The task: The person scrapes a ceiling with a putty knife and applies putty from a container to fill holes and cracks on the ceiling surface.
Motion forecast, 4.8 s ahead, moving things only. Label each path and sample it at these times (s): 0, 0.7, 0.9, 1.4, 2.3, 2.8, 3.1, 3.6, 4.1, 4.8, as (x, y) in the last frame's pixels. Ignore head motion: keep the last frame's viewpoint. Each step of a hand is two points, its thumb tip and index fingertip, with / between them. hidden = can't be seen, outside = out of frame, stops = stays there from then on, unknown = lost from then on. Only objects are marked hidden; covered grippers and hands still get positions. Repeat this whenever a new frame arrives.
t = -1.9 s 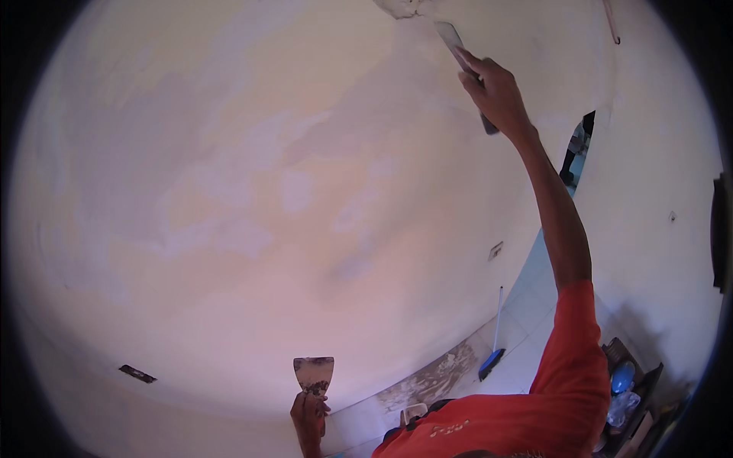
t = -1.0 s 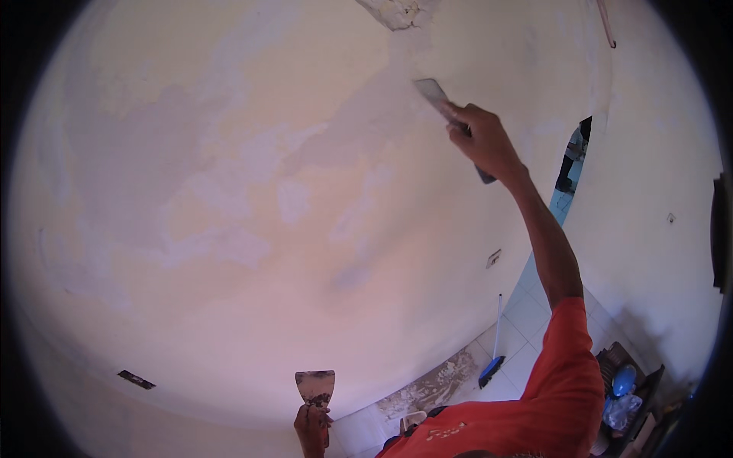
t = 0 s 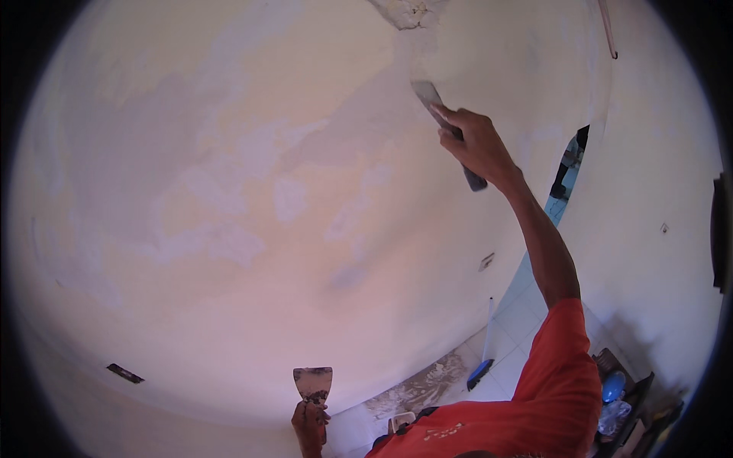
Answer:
narrow putty knife with black handle: (448, 125) (454, 82) (449, 76) (457, 91) (473, 88) (470, 87) (443, 217) (380, 291) (378, 384) (356, 318)
left hand: (310, 403)/(318, 408) (307, 403)/(315, 408) (311, 402)/(318, 407) (308, 399)/(315, 403) (309, 403)/(316, 407) (309, 401)/(316, 405) (318, 409)/(326, 412) (321, 410)/(329, 413) (327, 414)/(331, 417) (314, 416)/(314, 419)
right hand: (444, 123)/(438, 94) (463, 101)/(450, 72) (459, 97)/(444, 71) (450, 91)/(448, 65) (467, 92)/(466, 73) (464, 87)/(462, 72) (443, 223)/(434, 206) (382, 290)/(376, 293) (373, 381)/(371, 386) (353, 318)/(349, 311)

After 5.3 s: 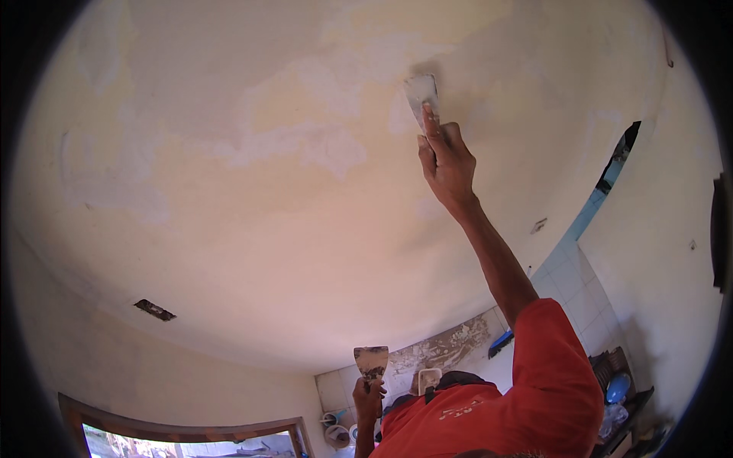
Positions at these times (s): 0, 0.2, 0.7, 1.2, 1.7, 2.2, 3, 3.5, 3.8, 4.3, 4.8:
narrow putty knife with black handle: (429, 119) (426, 109) (436, 139) (425, 92) (471, 104) (447, 148) (445, 97) (436, 99) (424, 139) (440, 132) (450, 131)
right hand: (424, 140)/(425, 107) (421, 130)/(422, 95) (450, 164)/(434, 132) (455, 106)/(420, 89) (480, 133)/(466, 96) (441, 164)/(439, 128) (435, 101)/(448, 69) (424, 109)/(435, 73) (414, 150)/(423, 109) (431, 143)/(438, 104) (441, 141)/(447, 104)

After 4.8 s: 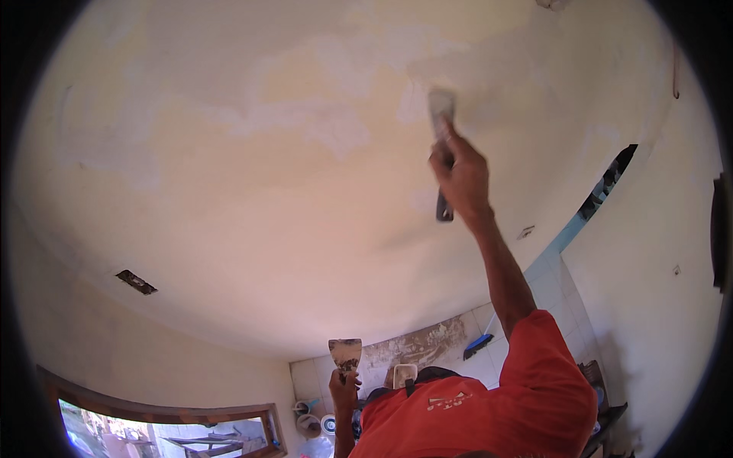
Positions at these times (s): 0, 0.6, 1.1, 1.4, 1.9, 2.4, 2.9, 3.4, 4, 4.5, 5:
narrow putty knife with black handle: (443, 143) (454, 140) (421, 159) (440, 128) (401, 314) (410, 331) (320, 160) (337, 164) (308, 165) (347, 213) (446, 350)
right hand: (434, 151)/(444, 117) (448, 146)/(450, 114) (415, 164)/(414, 132) (429, 134)/(436, 103) (399, 309)/(392, 307) (410, 325)/(409, 336) (345, 172)/(308, 161) (354, 184)/(321, 158) (317, 179)/(291, 151) (359, 227)/(334, 203) (442, 353)/(441, 354)

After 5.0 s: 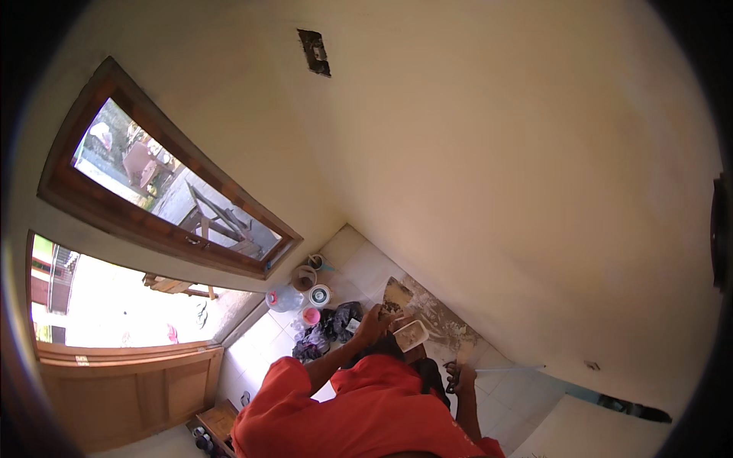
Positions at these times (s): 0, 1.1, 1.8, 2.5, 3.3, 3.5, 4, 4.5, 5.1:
narrow putty knife with black handle: (460, 364) (443, 357) (449, 344) (451, 342) (449, 337) (449, 336) (443, 345) (438, 357) (437, 344)
wide putty-stained scraper: (395, 299) (379, 310) (391, 313) (387, 318) (386, 321) (386, 321) (388, 318) (389, 317) (382, 311)
brown wooden stool: (404, 327) (404, 327) (404, 327) (404, 327) (404, 327) (404, 327) (402, 317) (403, 325) (405, 356)
left hand: (390, 313)/(385, 314) (384, 322)/(376, 322) (392, 326)/(385, 321) (395, 328)/(386, 323) (392, 330)/(385, 324) (394, 329)/(385, 325) (395, 329)/(385, 325) (395, 327)/(387, 324) (382, 322)/(375, 316)
right hand: (456, 363)/(454, 362) (441, 359)/(439, 363) (444, 350)/(444, 350) (445, 348)/(445, 350) (442, 344)/(442, 345) (443, 341)/(444, 343) (436, 349)/(439, 351) (428, 356)/(431, 360) (427, 346)/(432, 346)

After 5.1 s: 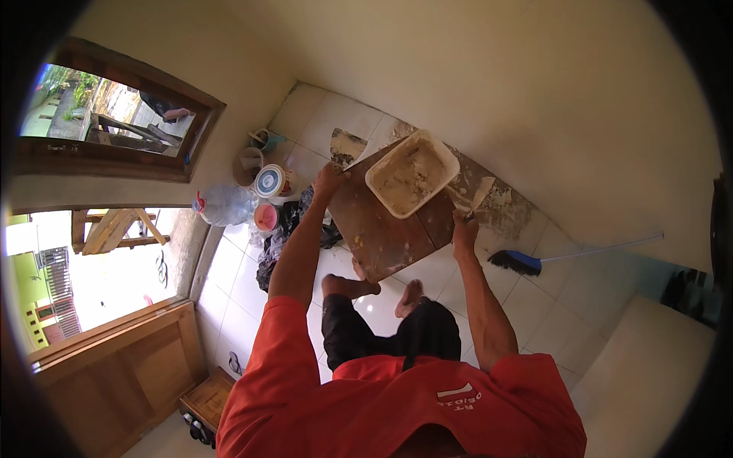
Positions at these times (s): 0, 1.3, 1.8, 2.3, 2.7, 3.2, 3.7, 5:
narrow putty knife with black handle: (475, 204) (379, 59) (331, 55) (338, 55) (328, 57) (336, 72) (332, 60) (342, 70)
wide putty-stained scraper: (345, 150) (235, 93) (228, 89) (245, 77) (241, 98) (238, 108) (237, 126) (269, 49)
rectangular plastic putty tub: (412, 174) (295, 50) (269, 49) (280, 31) (280, 37) (272, 43) (269, 57) (272, 42)
brown wooden stool: (395, 208) (314, 102) (284, 94) (298, 71) (298, 80) (291, 83) (286, 95) (269, 64)
left hand: (349, 174)/(335, 165) (257, 100)/(252, 101) (246, 94)/(243, 94) (254, 86)/(248, 88) (256, 99)/(253, 101) (252, 110)/(250, 111) (248, 129)/(246, 131) (272, 62)/(266, 61)
right hand: (457, 210)/(467, 210) (371, 76)/(377, 70) (331, 67)/(331, 57) (335, 64)/(335, 57) (327, 66)/(334, 60) (325, 82)/(332, 78) (334, 66)/(339, 62) (333, 77)/(345, 76)

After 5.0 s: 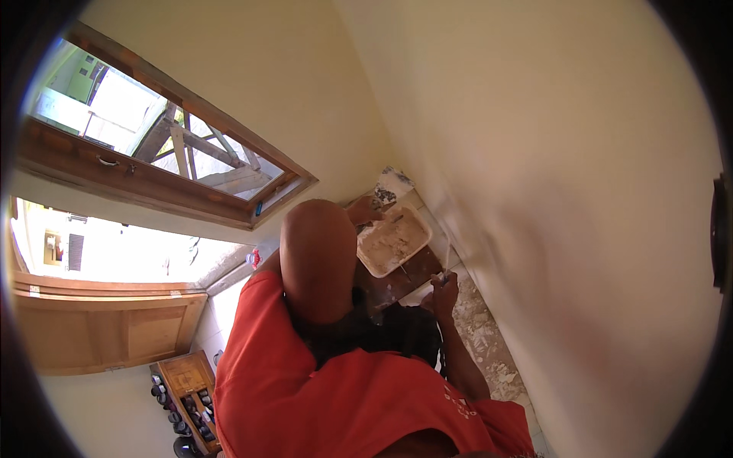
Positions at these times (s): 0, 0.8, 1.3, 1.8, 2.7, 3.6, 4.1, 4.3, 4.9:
narrow putty knife with black handle: (444, 270) (439, 266) (445, 271) (432, 274) (441, 291) (440, 294) (442, 302) (424, 292) (420, 286)
wide putty-stained scraper: (391, 188) (358, 185) (362, 193) (335, 205) (360, 198) (359, 200) (362, 194) (362, 196) (361, 201)
left hand: (386, 216)/(381, 197) (361, 205)/(357, 197) (366, 211)/(358, 205) (350, 221)/(346, 224) (358, 222)/(355, 222) (359, 223)/(355, 223) (371, 237)/(368, 235) (369, 233)/(367, 231) (361, 221)/(358, 219)
right hand: (433, 275)/(444, 276) (432, 267)/(443, 261) (429, 274)/(441, 274) (420, 278)/(429, 278) (421, 293)/(426, 303) (421, 293)/(428, 302) (420, 294)/(424, 297) (407, 298)/(416, 300) (394, 294)/(411, 297)

